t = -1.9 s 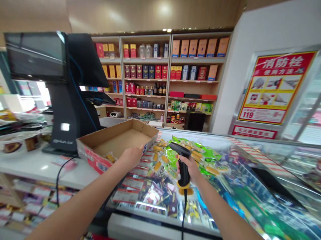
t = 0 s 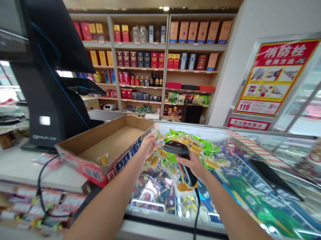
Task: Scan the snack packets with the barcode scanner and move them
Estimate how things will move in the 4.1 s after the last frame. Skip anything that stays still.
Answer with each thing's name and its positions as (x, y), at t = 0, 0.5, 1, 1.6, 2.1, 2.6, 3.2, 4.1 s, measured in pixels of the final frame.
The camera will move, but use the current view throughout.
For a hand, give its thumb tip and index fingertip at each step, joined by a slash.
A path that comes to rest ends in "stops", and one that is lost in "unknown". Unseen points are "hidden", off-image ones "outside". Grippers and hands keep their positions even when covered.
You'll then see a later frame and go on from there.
black and yellow barcode scanner: (183, 159) (183, 159) (179, 162) (170, 155) (179, 153) stops
clear yellow snack packet: (159, 139) (161, 140) (153, 130) (113, 142) stops
left hand: (160, 135)/(159, 134) (163, 135)/(162, 134) (154, 132)/(154, 129) (145, 131)/(150, 123) (155, 151)/(155, 151) (156, 139)/(158, 138) (157, 138)/(158, 138) (160, 138)/(162, 138)
right hand: (176, 158)/(178, 163) (176, 158)/(179, 163) (172, 155)/(173, 160) (165, 148)/(165, 152) (174, 147)/(174, 153) (175, 147)/(176, 154) (177, 147)/(174, 150) (175, 148)/(175, 152)

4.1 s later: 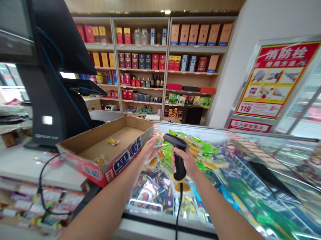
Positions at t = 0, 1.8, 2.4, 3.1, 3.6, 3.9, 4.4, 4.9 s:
black and yellow barcode scanner: (178, 155) (177, 154) (173, 158) (173, 159) (170, 156) (156, 150) (165, 153) (177, 155)
clear yellow snack packet: (159, 141) (83, 150) stops
clear yellow snack packet: hidden (151, 148) (155, 140) (156, 141) (152, 133) (119, 122) (99, 151) (99, 151)
left hand: (159, 138)/(161, 139) (155, 145)/(153, 147) (161, 146)/(159, 141) (161, 146)/(160, 142) (155, 138)/(153, 132) (120, 128)/(120, 118) (148, 141)/(149, 137) (157, 166)/(152, 156)
right hand: (173, 148)/(173, 153) (172, 147)/(172, 152) (168, 152)/(169, 159) (167, 152)/(169, 159) (165, 149)/(165, 153) (149, 143)/(150, 148) (160, 144)/(161, 149) (173, 148)/(173, 152)

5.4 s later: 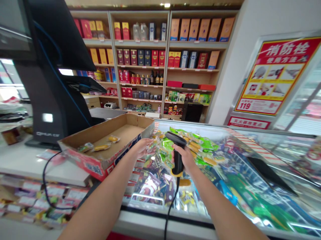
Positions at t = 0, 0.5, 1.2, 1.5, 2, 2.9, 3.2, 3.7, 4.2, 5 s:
black and yellow barcode scanner: (178, 152) (176, 155) (175, 157) (174, 156) (160, 147) (181, 148) (181, 149) (175, 157) stops
clear yellow snack packet: (152, 143) (156, 137) (156, 140) (156, 140) (123, 117) (95, 150) stops
clear yellow snack packet: hidden hidden hidden hidden hidden hidden (159, 147) (154, 141) (152, 135) (152, 133)
left hand: (157, 142)/(154, 143) (161, 144)/(159, 135) (164, 146)/(162, 137) (163, 145)/(162, 137) (123, 125)/(126, 114) (159, 149)/(164, 140) (159, 155)/(162, 153) (158, 138)/(154, 138) (156, 135)/(152, 133) (156, 134)/(153, 131)
right hand: (173, 145)/(173, 149) (170, 148)/(171, 155) (168, 151)/(170, 159) (168, 151)/(170, 157) (153, 140)/(155, 146) (177, 142)/(176, 146) (176, 143)/(176, 148) (168, 151)/(171, 158) (166, 154)/(171, 162) (166, 150)/(169, 155)

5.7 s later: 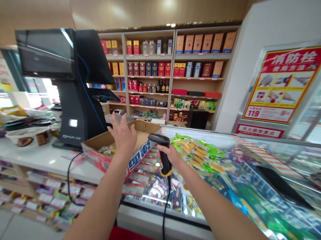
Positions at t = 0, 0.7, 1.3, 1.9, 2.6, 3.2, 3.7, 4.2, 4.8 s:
black and yellow barcode scanner: (164, 153) (189, 155) (186, 158) (184, 160) (183, 160) (155, 150) (178, 154) (190, 153) (188, 154)
clear yellow snack packet: (141, 146) (119, 156) stops
clear yellow snack packet: hidden hidden (165, 147) (165, 146) (165, 144) (140, 147) (114, 151) stops
right hand: (157, 146)/(159, 151) (184, 148)/(185, 153) (181, 151)/(182, 159) (178, 155)/(181, 162) (177, 154)/(179, 160) (149, 146)/(151, 152) (173, 147)/(174, 153) (186, 147)/(186, 154) (184, 148)/(185, 156)

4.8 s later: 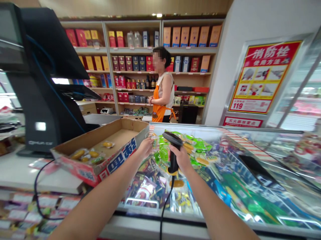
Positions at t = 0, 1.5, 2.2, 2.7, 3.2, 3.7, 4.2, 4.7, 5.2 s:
black and yellow barcode scanner: (173, 151) (167, 160) (137, 151) (166, 153) (175, 150) (174, 151) (171, 154) (172, 154) (170, 157)
clear yellow snack packet: (153, 142) (151, 142) (94, 118) (90, 155) stops
clear yellow snack packet: hidden hidden hidden hidden hidden hidden (151, 149) (151, 140) (152, 141)
left hand: (156, 139)/(156, 140) (154, 145)/(153, 142) (93, 125)/(96, 115) (141, 133)/(144, 124) unknown
right hand: (168, 145)/(169, 153) (160, 154)/(163, 159) (129, 145)/(133, 151) (160, 145)/(161, 149) (170, 144)/(171, 154) (169, 146)/(170, 155) (167, 149)/(168, 157) (167, 148)/(167, 153) (164, 151)/(165, 157)

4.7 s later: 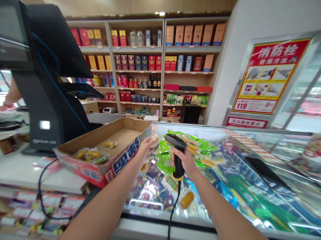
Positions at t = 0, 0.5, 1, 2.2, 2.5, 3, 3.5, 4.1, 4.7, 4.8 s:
black and yellow barcode scanner: (177, 155) (175, 158) (174, 160) (174, 158) (160, 151) (164, 152) (178, 154) (177, 155) (175, 158) (174, 158)
clear yellow snack packet: (154, 140) (155, 141) (156, 141) (155, 138) (125, 122) (94, 155) stops
clear yellow snack packet: hidden hidden hidden hidden (144, 151) (144, 151) (149, 146) (155, 140) (157, 142) (157, 142)
left hand: (158, 140)/(155, 140) (163, 146)/(159, 138) (163, 147)/(161, 139) (160, 143)/(160, 136) (123, 129)/(123, 118) (141, 137)/(144, 129) (152, 153)/(152, 151) (160, 142)/(158, 139) (163, 146)/(159, 141) (163, 146)/(159, 141)
right hand: (173, 148)/(172, 154) (169, 152)/(170, 158) (167, 154)/(169, 162) (168, 151)/(168, 155) (154, 143)/(155, 149) (159, 145)/(160, 149) (174, 146)/(174, 151) (172, 148)/(172, 153) (169, 152)/(169, 158) (168, 152)/(169, 159)

